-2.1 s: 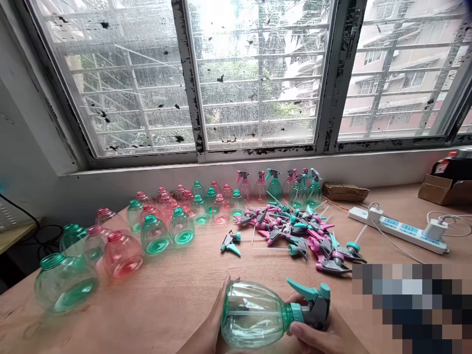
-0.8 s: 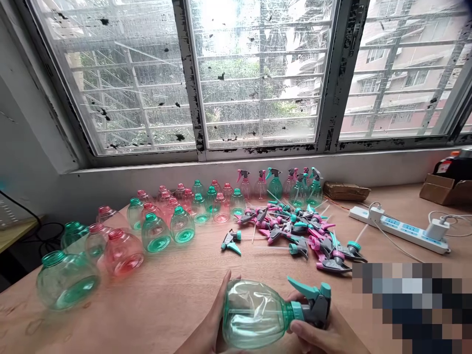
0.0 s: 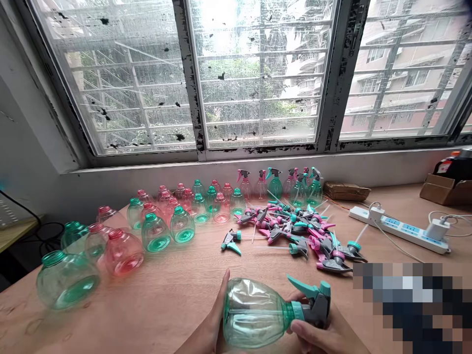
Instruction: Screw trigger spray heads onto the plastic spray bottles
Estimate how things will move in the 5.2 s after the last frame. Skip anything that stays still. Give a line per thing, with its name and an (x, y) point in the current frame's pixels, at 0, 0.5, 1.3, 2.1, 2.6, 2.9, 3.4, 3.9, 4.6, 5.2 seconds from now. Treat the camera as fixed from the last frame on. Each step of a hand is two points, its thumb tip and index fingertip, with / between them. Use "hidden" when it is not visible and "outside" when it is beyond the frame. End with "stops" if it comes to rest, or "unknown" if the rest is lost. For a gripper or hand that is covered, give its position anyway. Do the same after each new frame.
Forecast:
left hand: (241, 353)/(226, 273) (239, 351)/(227, 273) (241, 350)/(228, 274) (242, 350)/(227, 272) (242, 345)/(228, 272) outside/(229, 275) (241, 349)/(227, 274) (243, 350)/(226, 273) (243, 343)/(226, 272) (242, 341)/(227, 272)

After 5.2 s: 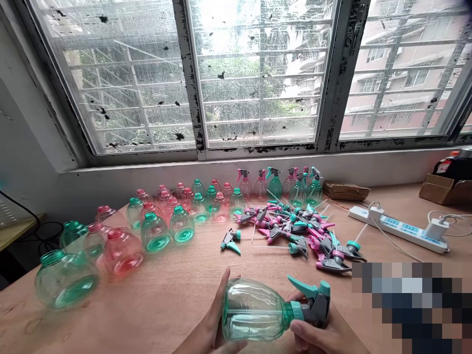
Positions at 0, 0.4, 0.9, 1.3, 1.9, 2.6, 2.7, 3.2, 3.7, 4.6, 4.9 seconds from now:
left hand: (241, 340)/(226, 271) (240, 349)/(227, 272) (239, 353)/(227, 273) (240, 350)/(225, 271) outside/(227, 273) (242, 347)/(227, 273) (241, 339)/(227, 271) (242, 341)/(226, 271) (241, 340)/(227, 272) (239, 348)/(226, 273) (241, 339)/(226, 272)

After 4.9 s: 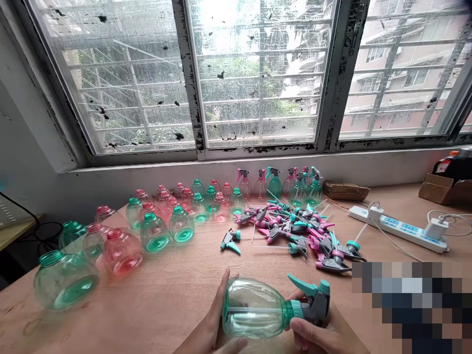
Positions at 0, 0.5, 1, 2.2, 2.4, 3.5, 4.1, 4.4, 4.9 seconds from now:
left hand: (241, 340)/(226, 272) (241, 338)/(228, 273) (241, 346)/(226, 272) (244, 343)/(225, 270) (243, 350)/(227, 272) (245, 350)/(228, 271) (245, 347)/(227, 272) (244, 347)/(227, 273) (244, 353)/(228, 272)

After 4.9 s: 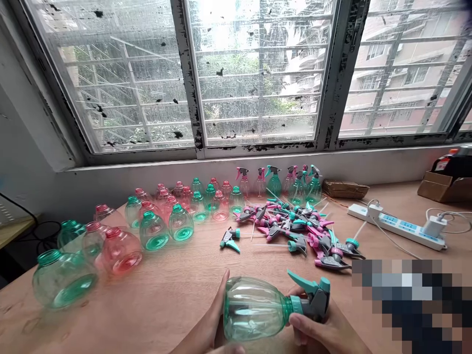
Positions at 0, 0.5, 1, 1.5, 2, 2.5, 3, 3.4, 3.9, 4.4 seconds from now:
left hand: (243, 351)/(228, 271) (244, 350)/(225, 270) (243, 345)/(225, 269) (244, 340)/(225, 268) (245, 344)/(225, 270) (244, 344)/(226, 270) (242, 337)/(226, 271) (245, 346)/(228, 271) stops

